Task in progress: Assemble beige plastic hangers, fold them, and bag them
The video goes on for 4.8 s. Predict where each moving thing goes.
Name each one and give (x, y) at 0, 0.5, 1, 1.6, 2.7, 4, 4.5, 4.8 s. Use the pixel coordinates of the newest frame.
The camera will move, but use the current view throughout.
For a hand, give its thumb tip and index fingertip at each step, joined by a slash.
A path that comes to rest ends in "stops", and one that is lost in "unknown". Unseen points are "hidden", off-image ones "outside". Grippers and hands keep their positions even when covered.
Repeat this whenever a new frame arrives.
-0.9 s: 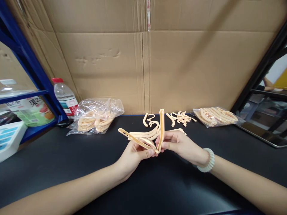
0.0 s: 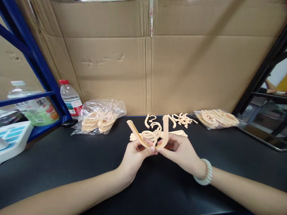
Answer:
beige hanger arm with hook: (141, 140) (134, 132) (146, 135) (149, 145) (149, 143) stops
beige curved hanger arm: (166, 133) (167, 135) (171, 134) (172, 142) (173, 142) (173, 140) stops
left hand: (159, 148)/(154, 147) (146, 133)/(142, 133) (138, 132)/(135, 129) (135, 143)/(133, 146) (136, 140)/(133, 145) (136, 137)/(132, 141) (135, 139)/(131, 141) (143, 149)/(137, 153)
right hand: (156, 152)/(157, 148) (172, 137)/(172, 135) (184, 139)/(184, 138) (185, 139)/(187, 138) (185, 141)/(187, 139) (186, 137)/(187, 136) (188, 135)/(190, 135) (189, 138)/(192, 137)

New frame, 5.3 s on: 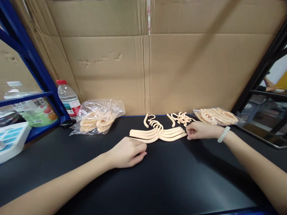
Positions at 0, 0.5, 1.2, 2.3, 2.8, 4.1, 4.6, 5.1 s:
left hand: (144, 153)/(140, 157) (142, 150)/(147, 156) (140, 149)/(147, 156) (136, 150)/(142, 157) (141, 148)/(141, 159) (137, 144)/(142, 151) (145, 118)/(146, 118) (146, 120)/(144, 117)
right hand: (189, 138)/(193, 138) (188, 138)/(192, 138) (189, 138)/(192, 138) (189, 138)/(193, 138) (189, 138)/(192, 138) (183, 124)/(186, 125) (154, 118)/(153, 116) (149, 118)/(149, 116)

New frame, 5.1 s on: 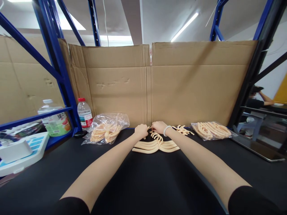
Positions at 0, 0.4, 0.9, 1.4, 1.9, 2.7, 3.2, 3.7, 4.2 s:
beige curved hanger arm: (145, 134) (144, 128) (147, 146) (146, 146) (145, 147) (145, 150) stops
beige hanger hook: (152, 128) (161, 121) (164, 144) (162, 143) (164, 136) (163, 140) (162, 141) stops
left hand: (149, 132)/(147, 129) (146, 129)/(146, 130) (151, 146)/(149, 147) (152, 148)/(148, 146) (153, 150)/(146, 149) (153, 152)/(147, 154) (155, 154)/(148, 156) stops
right hand: (151, 131)/(151, 128) (164, 120)/(163, 121) (167, 141)/(164, 141) (161, 149)/(161, 144) (162, 149)/(162, 141) (160, 149)/(161, 153) stops

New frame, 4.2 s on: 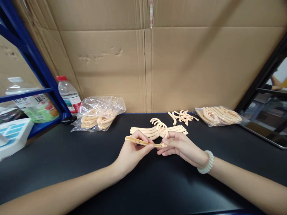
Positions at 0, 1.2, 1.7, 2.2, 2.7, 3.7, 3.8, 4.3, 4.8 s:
beige curved hanger arm: (143, 143) (143, 142) (144, 137) (141, 136) (142, 135) (140, 135) (140, 134) (140, 136) (139, 137)
beige hanger hook: (165, 133) (166, 129) (163, 129) (158, 126) (159, 126) (157, 127) (157, 127) (156, 133) (154, 139)
beige curved hanger arm: (173, 118) (173, 118) (173, 118) (173, 118) (173, 117) (166, 128) (167, 128) (172, 128) (170, 129)
left hand: (154, 145)/(147, 145) (156, 144)/(147, 144) (162, 148)/(155, 143) (160, 145)/(154, 143) (161, 145)/(155, 144) (159, 145)/(155, 143) (159, 145)/(156, 143) (160, 147)/(156, 146) (161, 150)/(156, 149)
right hand: (160, 139)/(163, 142) (160, 140)/(163, 142) (157, 145)/(162, 147) (178, 120)/(171, 122) (175, 122)/(173, 125) (166, 137)/(171, 128) (165, 139)/(173, 130) (163, 140)/(160, 130) (163, 140)/(157, 125)

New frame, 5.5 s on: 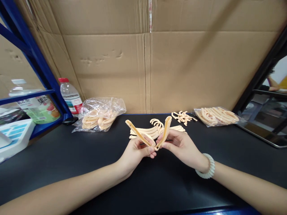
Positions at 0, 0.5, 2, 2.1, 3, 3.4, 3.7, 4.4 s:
beige hanger arm with hook: (149, 138) (149, 138) (149, 138) (149, 138) (149, 138) (149, 138) (144, 137) (142, 125)
beige curved hanger arm: (173, 137) (173, 137) (173, 137) (173, 137) (173, 137) (173, 137) (168, 136) (162, 126)
beige plastic hanger: (157, 127) (157, 127) (157, 127) (157, 127) (157, 127) (157, 127) (158, 126) (155, 119)
beige plastic hanger: (157, 131) (157, 131) (157, 131) (157, 131) (157, 131) (157, 131) (159, 131) (156, 122)
beige curved hanger arm: (139, 136) (139, 133) (149, 144) (149, 144) (149, 141) (148, 140) (144, 140) (142, 128)
beige hanger hook: (152, 139) (153, 132) (160, 129) (160, 128) (160, 127) (160, 127) (160, 127) (157, 117)
beige curved hanger arm: (165, 133) (165, 131) (172, 143) (172, 142) (172, 140) (171, 140) (167, 140) (161, 128)
left hand: (160, 149)/(154, 147) (158, 145)/(153, 144) (141, 141)/(139, 143) (141, 140)/(139, 142) (141, 140)/(139, 141) (152, 153)/(155, 141) (160, 169)/(158, 140) (156, 147)/(152, 126)
right hand: (159, 144)/(158, 141) (158, 145)/(158, 141) (182, 142)/(183, 137) (182, 142)/(183, 137) (183, 139)/(186, 137) (176, 133)/(174, 128) (163, 142)/(165, 127) (159, 127)/(162, 119)

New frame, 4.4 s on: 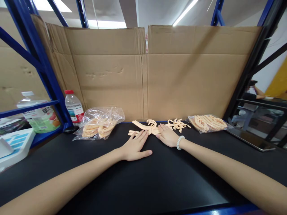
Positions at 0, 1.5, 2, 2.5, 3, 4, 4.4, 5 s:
beige curved hanger arm: (139, 135) hidden (145, 134) (143, 134) stops
left hand: (153, 153)/(150, 133) (150, 134)/(147, 128) (143, 143)/(143, 143) (141, 143)/(142, 140) (146, 149)/(150, 147) (143, 146)/(147, 139) stops
right hand: (156, 134)/(158, 126) (156, 134)/(158, 125) (162, 143)/(157, 136) (164, 144)/(160, 139) (163, 148)/(158, 143) (163, 150)/(157, 145) (163, 151)/(157, 145) (165, 146)/(159, 143)

